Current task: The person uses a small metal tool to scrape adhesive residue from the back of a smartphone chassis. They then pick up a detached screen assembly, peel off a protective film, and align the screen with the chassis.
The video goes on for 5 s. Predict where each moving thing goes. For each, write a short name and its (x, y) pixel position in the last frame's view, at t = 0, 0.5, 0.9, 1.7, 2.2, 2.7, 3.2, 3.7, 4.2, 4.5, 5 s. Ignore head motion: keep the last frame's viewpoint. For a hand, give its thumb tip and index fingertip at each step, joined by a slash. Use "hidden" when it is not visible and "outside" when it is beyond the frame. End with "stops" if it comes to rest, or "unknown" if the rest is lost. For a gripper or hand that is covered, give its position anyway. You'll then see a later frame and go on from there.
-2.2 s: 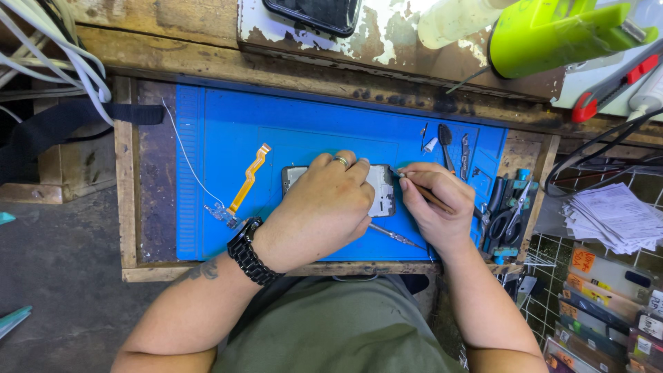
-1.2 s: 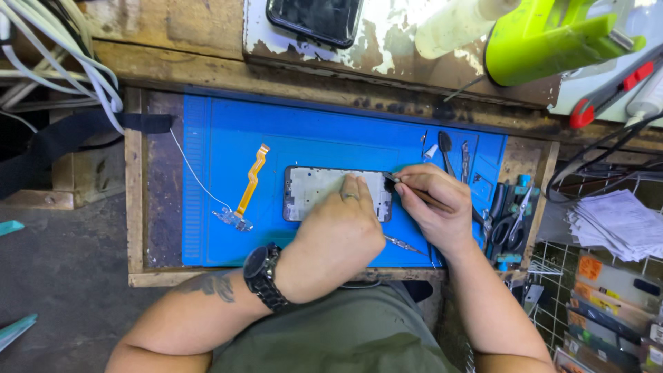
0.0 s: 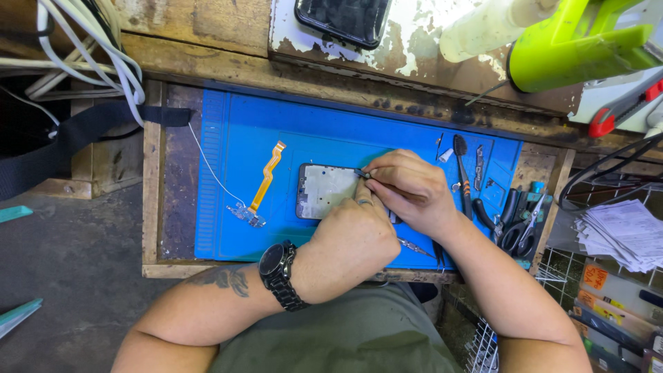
small scraper blade with copper-brown handle: (390, 185) (380, 183) (426, 192) (449, 202) (444, 222) (446, 231) (440, 204) (438, 199) (420, 191) (394, 183) (368, 174)
left hand: (364, 237)/(361, 223) (364, 238)/(360, 225) (367, 237)/(370, 200) (369, 234)/(375, 194) (372, 233)/(376, 196) (373, 235)/(378, 200) (374, 232)/(378, 201) (375, 230)/(376, 200) (369, 233)/(370, 204) (368, 238)/(366, 215) (369, 249)/(363, 241)
right hand: (369, 186)/(373, 179) (359, 183)/(364, 176) (402, 185)/(408, 183) (423, 191)/(430, 197) (417, 207)/(423, 209) (420, 218)/(427, 215) (420, 198)/(426, 193) (419, 195)/(424, 190) (400, 190)/(404, 182) (371, 184)/(375, 176) (346, 180)/(347, 170)

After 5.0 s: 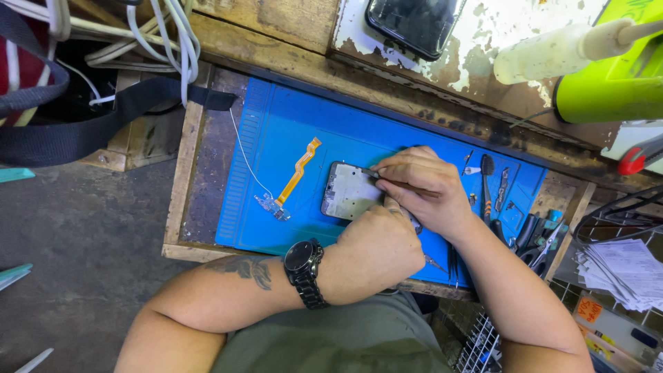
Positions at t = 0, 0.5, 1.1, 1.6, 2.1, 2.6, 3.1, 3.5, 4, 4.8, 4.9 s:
small scraper blade with copper-brown handle: (402, 184) (389, 181) (417, 191) (390, 179) (420, 189) (454, 202) (445, 203) (425, 193) (396, 184) (439, 189) (440, 188)
left hand: (391, 258)/(385, 249) (393, 257)/(386, 250) (391, 253)/(386, 243) (392, 256)/(386, 249) (390, 255)/(386, 244) (386, 246)/(397, 206) (388, 248)/(392, 216) (389, 254)/(387, 238) (388, 254)/(385, 246) (390, 239)/(394, 217) (394, 234)/(397, 217)
right hand: (379, 187)/(382, 177) (368, 185)/(372, 174) (396, 189)/(399, 183) (369, 182)/(373, 173) (398, 190)/(402, 184) (431, 199)/(436, 195) (422, 197)/(427, 194) (401, 190)/(405, 186) (373, 186)/(378, 176) (422, 186)/(420, 170) (424, 191)/(422, 174)

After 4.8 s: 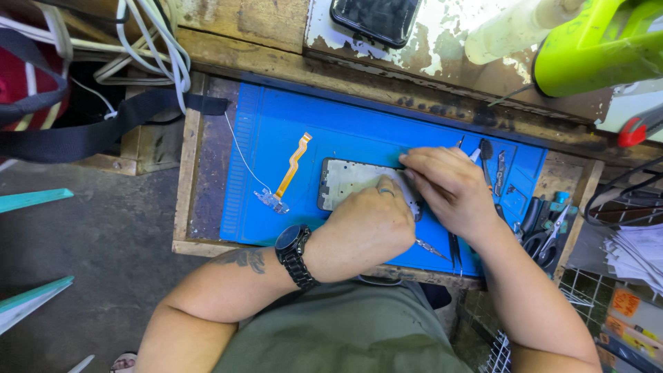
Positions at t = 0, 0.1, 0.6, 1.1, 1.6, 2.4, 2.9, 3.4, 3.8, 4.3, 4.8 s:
left hand: (383, 227)/(385, 205) (386, 222)/(388, 205) (330, 159)/(323, 164) (339, 157)/(334, 157) (377, 152)/(370, 149) (399, 151)/(385, 149) (398, 146)/(384, 145) (397, 148)/(380, 143) (406, 153)/(377, 146) outside outside
right hand: (411, 173)/(406, 157) (413, 178)/(408, 161) (415, 179)/(412, 164) (417, 183)/(414, 168) (421, 178)/(419, 165) (420, 169)/(420, 152) (419, 169)/(418, 153) (416, 170)/(416, 151) (415, 171)/(415, 154) (413, 175)/(413, 157) (416, 180)/(417, 163)

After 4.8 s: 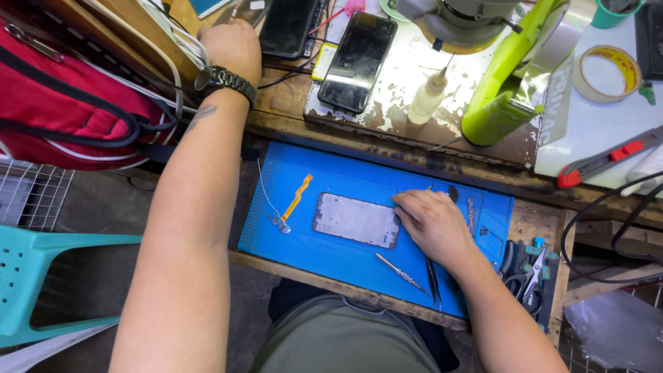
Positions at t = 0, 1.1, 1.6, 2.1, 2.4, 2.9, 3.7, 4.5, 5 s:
small scraper blade with copper-brown handle: hidden (414, 201) hidden hidden hidden (413, 237) stops
phone screen assembly with orange flex cable: (245, 15) (344, 172) (395, 225) (398, 223) (407, 214) (406, 212) (407, 212) (411, 207) (414, 207)
left hand: (243, 45)/(229, 19) (318, 204)/(324, 185) (361, 231)/(391, 238) (367, 241)/(379, 227) (372, 253)/(380, 221) (377, 246)/(380, 225) (378, 247)/(383, 225) (372, 250)/(372, 218) (374, 251)/(372, 218)
right hand: (398, 213)/(397, 201) (407, 217)/(405, 184) (419, 213)/(422, 185) (417, 213)/(422, 183) (432, 206)/(439, 177) (431, 206)/(437, 177) (431, 208)/(438, 176) (436, 208)/(447, 176) (439, 207)/(449, 176)

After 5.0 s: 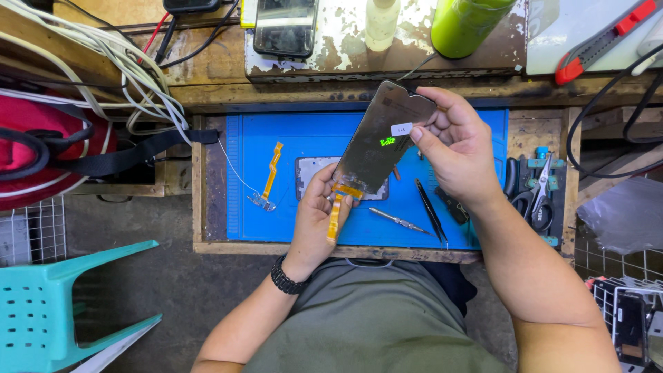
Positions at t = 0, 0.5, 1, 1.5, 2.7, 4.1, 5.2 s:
small scraper blade with copper-brown handle: (395, 172) (395, 172) (395, 172) (395, 172) hidden (412, 138) (319, 169)
phone screen assembly with orange flex cable: (383, 140) (391, 129) (384, 128) (351, 148) (346, 162) (338, 155) (340, 159)
left hand: (354, 198)/(345, 163) (351, 198)/(333, 171) (326, 167)/(321, 157) (276, 152)/(285, 152) (285, 165)/(294, 161) (278, 164)/(289, 155) (289, 175)/(296, 162)
right hand: (413, 132)/(419, 91) (421, 127)/(431, 84) (417, 134)/(443, 101) (393, 150)/(409, 108) (385, 194)/(386, 183) (416, 156)/(415, 139) (320, 176)/(308, 158)

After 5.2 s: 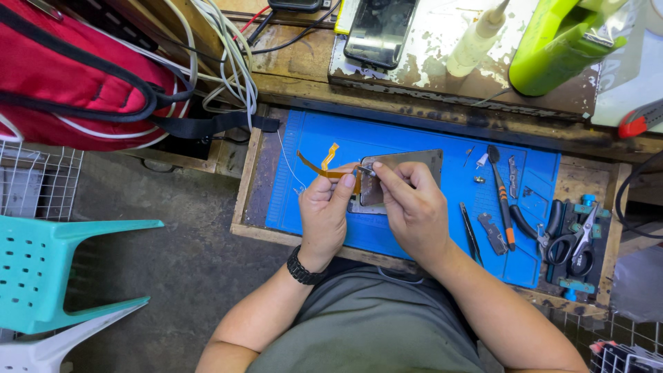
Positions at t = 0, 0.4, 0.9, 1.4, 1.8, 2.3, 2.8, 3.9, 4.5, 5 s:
small scraper blade with copper-brown handle: (381, 177) (378, 176) (377, 179) (377, 179) (374, 184) (476, 209) (476, 206) hidden (490, 215) (490, 214)
phone screen assembly with orange flex cable: (400, 173) (400, 174) (400, 175) (400, 174) (399, 174) (394, 175) (396, 179) (407, 190) stops
left hand: (349, 178)/(357, 168) (348, 178)/(357, 167) (346, 178)/(357, 168) (347, 180)/(357, 167) (340, 181)/(353, 171) (346, 177)/(352, 167) (355, 181)/(358, 170) (369, 187)/(367, 175) stops
right hand: (381, 184)/(376, 165) (381, 187)/(373, 167) (379, 188)/(370, 170) (375, 185)/(374, 170) (353, 189)/(372, 184) (448, 207)/(466, 207) (457, 204)/(472, 201) (456, 195)/(466, 180) (411, 200)/(414, 201) (413, 200)/(413, 205)

